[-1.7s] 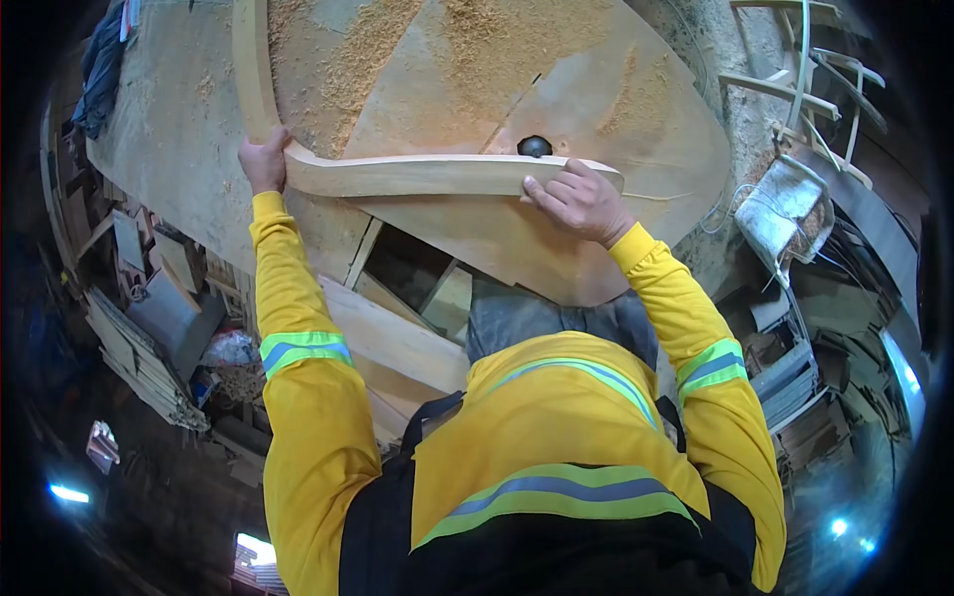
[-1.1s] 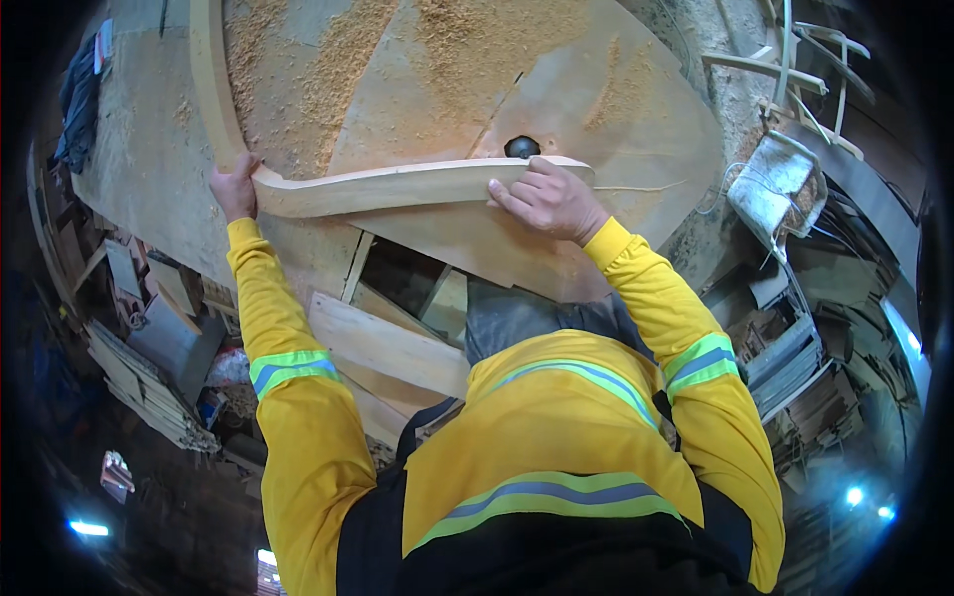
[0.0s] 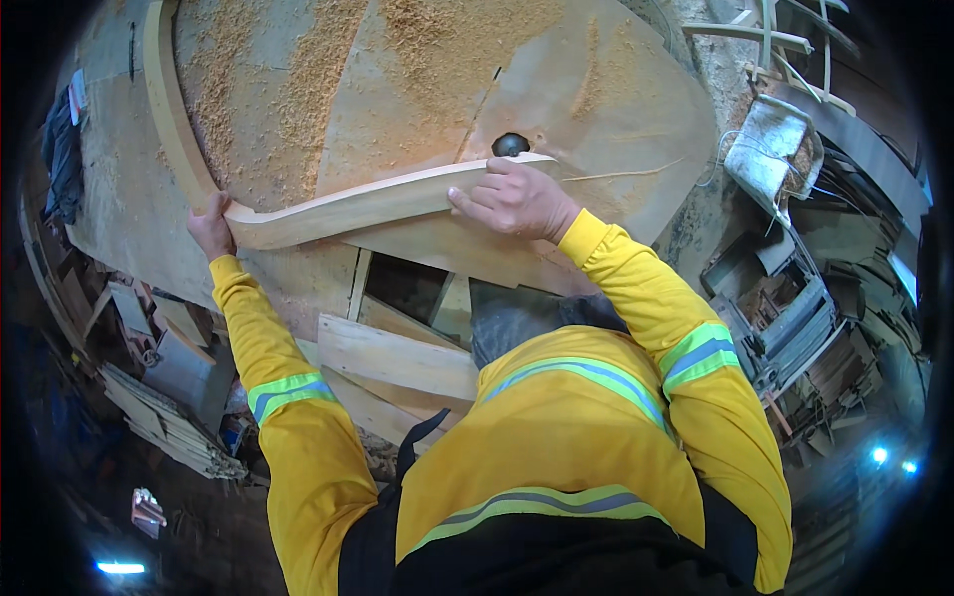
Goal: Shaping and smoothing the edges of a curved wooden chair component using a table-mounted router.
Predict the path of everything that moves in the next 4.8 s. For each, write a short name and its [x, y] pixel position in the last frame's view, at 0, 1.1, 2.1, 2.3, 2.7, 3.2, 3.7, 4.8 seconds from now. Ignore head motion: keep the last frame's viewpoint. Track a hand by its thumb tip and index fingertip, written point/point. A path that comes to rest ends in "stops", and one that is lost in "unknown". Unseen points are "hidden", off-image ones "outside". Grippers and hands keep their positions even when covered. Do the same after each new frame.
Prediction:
U-shaped curved wooden chair component: [170, 116] [140, 166] outside [792, 495] [864, 215] [817, 242] [861, 263] [906, 309]
left hand: [218, 193]/[212, 191] [208, 246]/[203, 236] [600, 464]/[555, 424] [708, 406]/[701, 377] [780, 312]/[784, 299] [761, 278]/[748, 241] [789, 194]/[773, 183] unknown
right hand: [469, 209]/[458, 194] [444, 248]/[423, 226] [763, 228]/[768, 226] [767, 208]/[773, 197] [892, 340]/[899, 297] [866, 218]/[851, 209] [915, 269]/[908, 254] [861, 299]/[889, 304]

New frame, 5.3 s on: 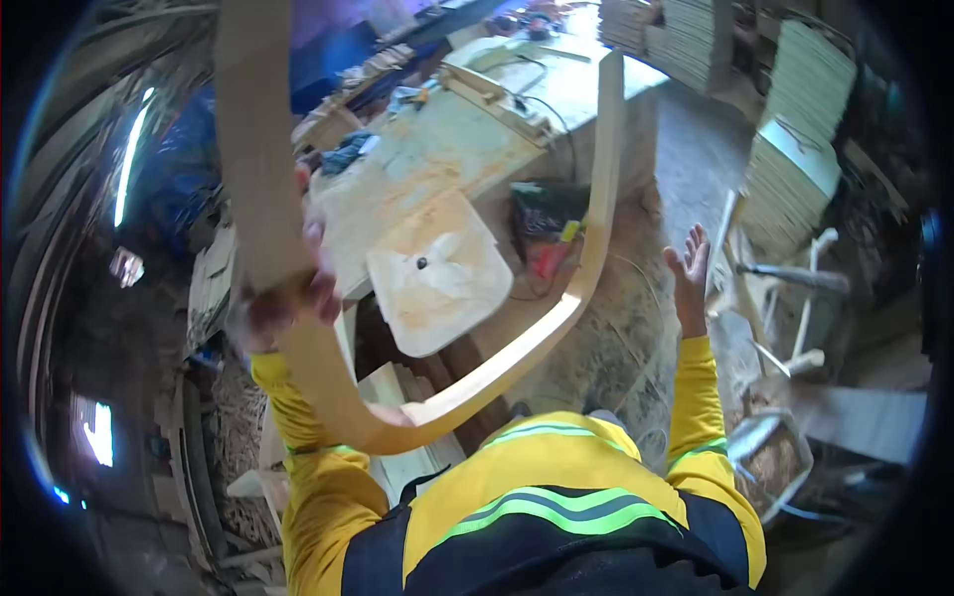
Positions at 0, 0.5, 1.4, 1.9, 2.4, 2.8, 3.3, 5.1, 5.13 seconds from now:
U-shaped curved wooden chair component: [492, 378] [477, 439] [421, 440] [420, 479] [413, 475] [416, 458] [421, 448] [422, 434] [422, 434]
left hand: [303, 300]/[331, 220] [262, 398]/[234, 309] [250, 379]/[259, 374] [326, 425]/[326, 424] [339, 468]/[315, 468] [344, 454]/[326, 454] [342, 440]/[323, 449] [333, 431]/[328, 438] [332, 430]/[327, 437]
right hand: [668, 250]/[696, 227] [551, 263]/[545, 273] [481, 321]/[491, 280] [463, 374]/[471, 328] [433, 375]/[439, 329] [448, 369]/[453, 330] [459, 367]/[461, 330] [453, 350]/[451, 311] [453, 350]/[451, 311]

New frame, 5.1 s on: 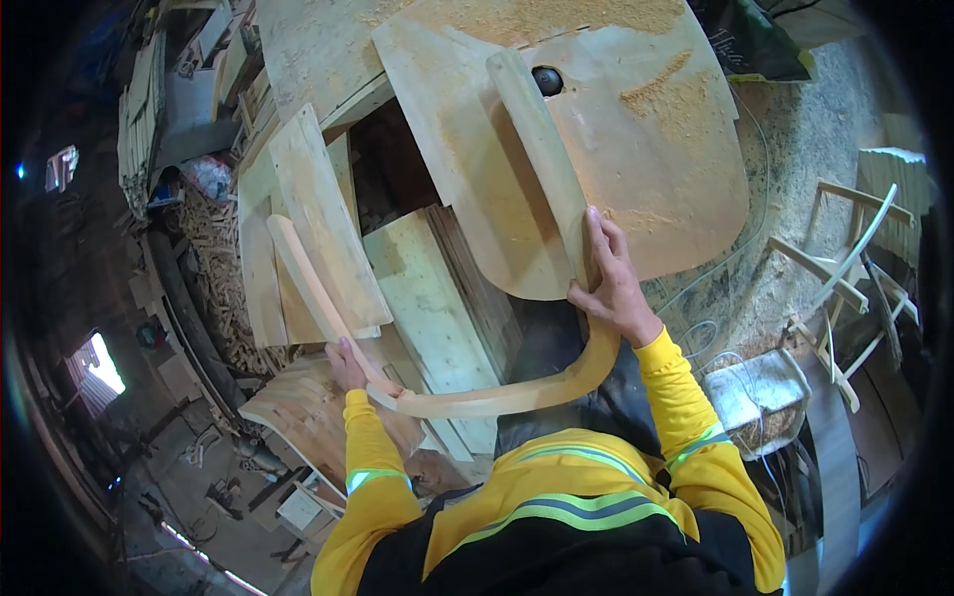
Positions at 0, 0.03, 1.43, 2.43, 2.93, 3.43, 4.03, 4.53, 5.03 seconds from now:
left hand: [342, 340]/[335, 340] [341, 340]/[333, 340] [341, 336]/[329, 338] [342, 334]/[334, 336] [341, 334]/[335, 335] [341, 332]/[335, 335] [336, 329]/[326, 334] [321, 330]/[327, 332] [327, 328]/[332, 336]
right hand: [579, 288]/[590, 211] [579, 287]/[590, 210] [581, 284]/[595, 208] [589, 284]/[584, 223] [582, 278]/[574, 230] [586, 267]/[575, 204] [577, 259]/[569, 198] [557, 251]/[560, 204] [562, 246]/[562, 194]

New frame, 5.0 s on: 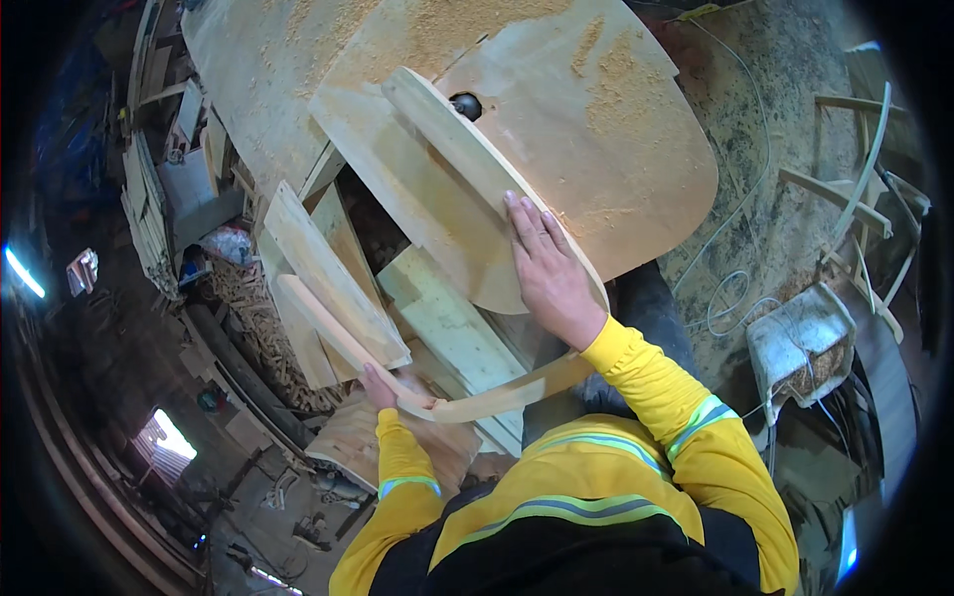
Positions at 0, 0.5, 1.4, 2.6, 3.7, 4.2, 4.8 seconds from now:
U-shaped curved wooden chair component: [522, 390] [522, 383] [527, 368] [531, 353] [510, 342] [504, 341] [499, 339]
left hand: [363, 364]/[371, 369] [369, 362]/[377, 368] [370, 357]/[377, 360] [367, 347]/[372, 360] [361, 336]/[362, 350] stops
right hand: [530, 261]/[517, 212] [529, 243]/[512, 193] [507, 210]/[491, 165] unknown

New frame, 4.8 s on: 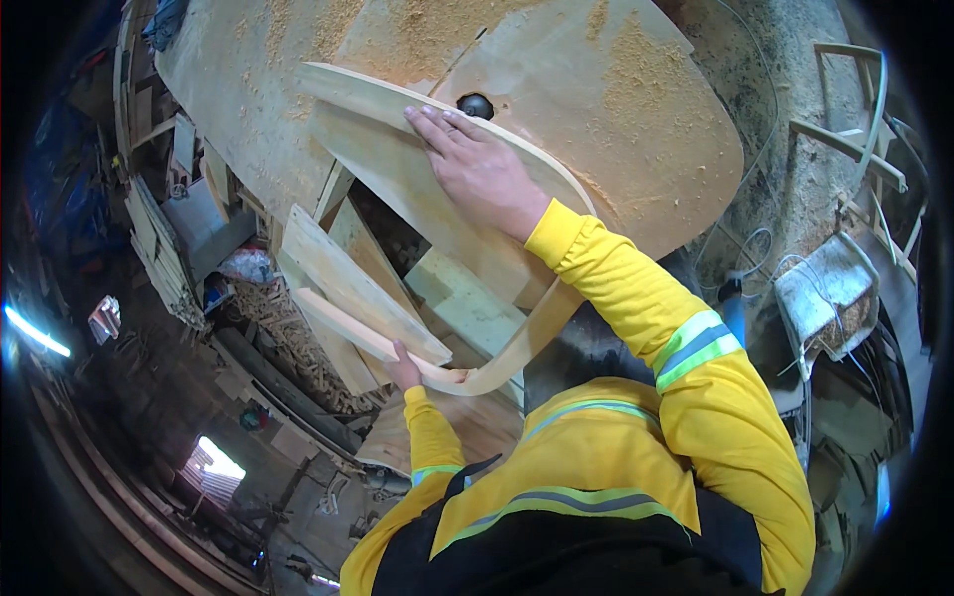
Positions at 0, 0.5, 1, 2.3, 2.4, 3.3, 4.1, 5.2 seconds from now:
U-shaped curved wooden chair component: [537, 331] [534, 329] [529, 325] [516, 330] [516, 330] [522, 316] [518, 316] [517, 303]
right hand: [444, 167]/[431, 137] [437, 161]/[428, 138] [426, 162]/[421, 138] [403, 155]/[399, 138] [402, 156]/[398, 139] [395, 151]/[386, 132] [380, 148]/[379, 136] [378, 144]/[369, 130]

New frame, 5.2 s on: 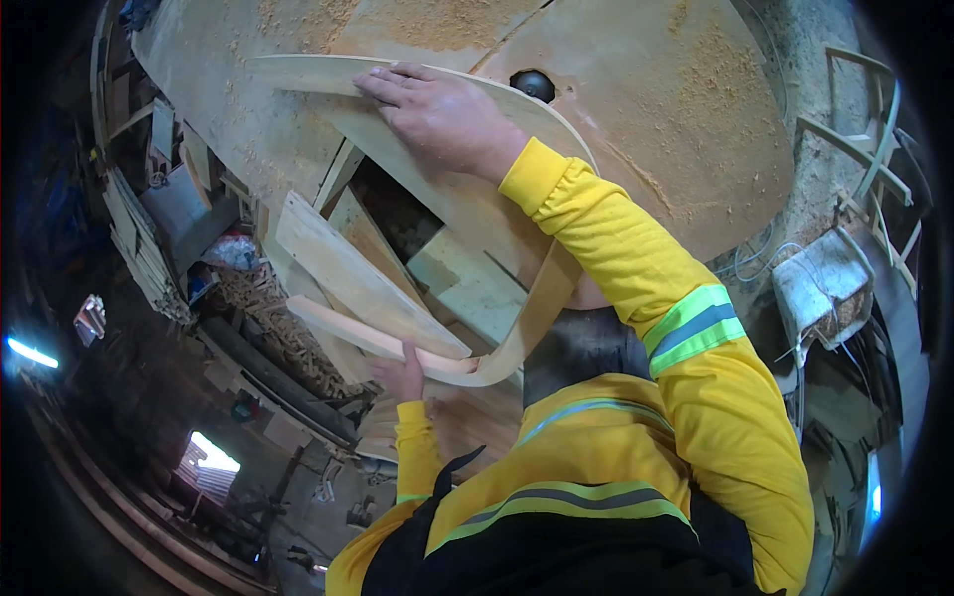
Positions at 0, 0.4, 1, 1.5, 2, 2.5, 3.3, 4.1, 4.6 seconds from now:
left hand: [407, 342]/[385, 354] [573, 232]/[534, 175] [573, 197]/[539, 155] [574, 193]/[542, 153] [567, 189]/[536, 152] [564, 180]/[549, 158] [593, 154]/[548, 119] [562, 171]/[528, 133] [558, 168]/[538, 140]
right hand: [402, 120]/[389, 103] [403, 116]/[378, 93] [546, 213]/[535, 160] [560, 269]/[600, 212] [556, 268]/[592, 208] [557, 262]/[594, 203] [574, 238]/[610, 181] [555, 252]/[591, 195] unknown

